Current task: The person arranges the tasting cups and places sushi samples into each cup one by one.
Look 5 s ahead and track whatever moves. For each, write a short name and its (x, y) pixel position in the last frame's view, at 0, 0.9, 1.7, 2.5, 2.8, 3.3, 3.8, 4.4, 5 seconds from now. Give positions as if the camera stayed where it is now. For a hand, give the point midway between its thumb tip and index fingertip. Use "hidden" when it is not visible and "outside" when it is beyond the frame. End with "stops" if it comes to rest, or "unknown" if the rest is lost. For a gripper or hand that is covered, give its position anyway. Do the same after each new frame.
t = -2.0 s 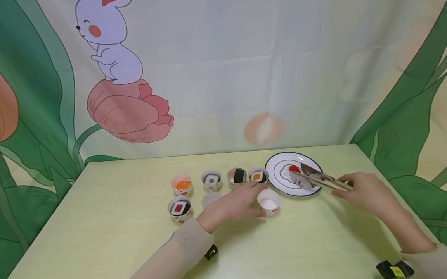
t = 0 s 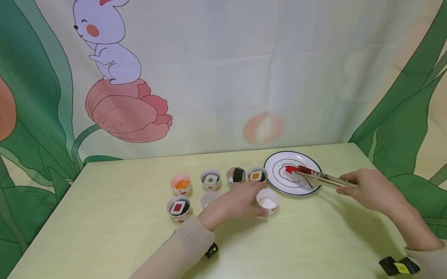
metal serving tongs: (322, 177) (314, 187) (309, 192) (303, 196) (302, 196) (300, 193) (307, 186) (317, 177) (326, 177)
red-topped nigiri sushi: (293, 170) (279, 180) (272, 189) (268, 195) (267, 195) (268, 202) stops
left hand: (257, 192) (257, 193) (256, 194) (258, 192) (258, 193) (258, 194) (259, 194) (256, 192) (246, 191)
right hand: (319, 180) (313, 187) (310, 192) (303, 194) (301, 194) (299, 192) (303, 187) (313, 179) (322, 180)

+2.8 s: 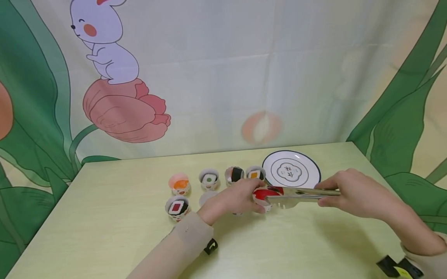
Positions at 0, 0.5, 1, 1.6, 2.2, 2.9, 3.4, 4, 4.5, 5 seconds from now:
metal serving tongs: (300, 195) (298, 192) (305, 185) (315, 176) (324, 176) (334, 173) (346, 173) (350, 174) (352, 176) (352, 177)
left hand: (256, 192) (256, 193) (257, 194) (254, 191) (245, 190) (230, 185) (221, 185) (214, 186) (211, 187) (209, 188)
right hand: (299, 193) (297, 191) (301, 186) (311, 178) (320, 179) (329, 178) (338, 179) (343, 183) (345, 184) (345, 187)

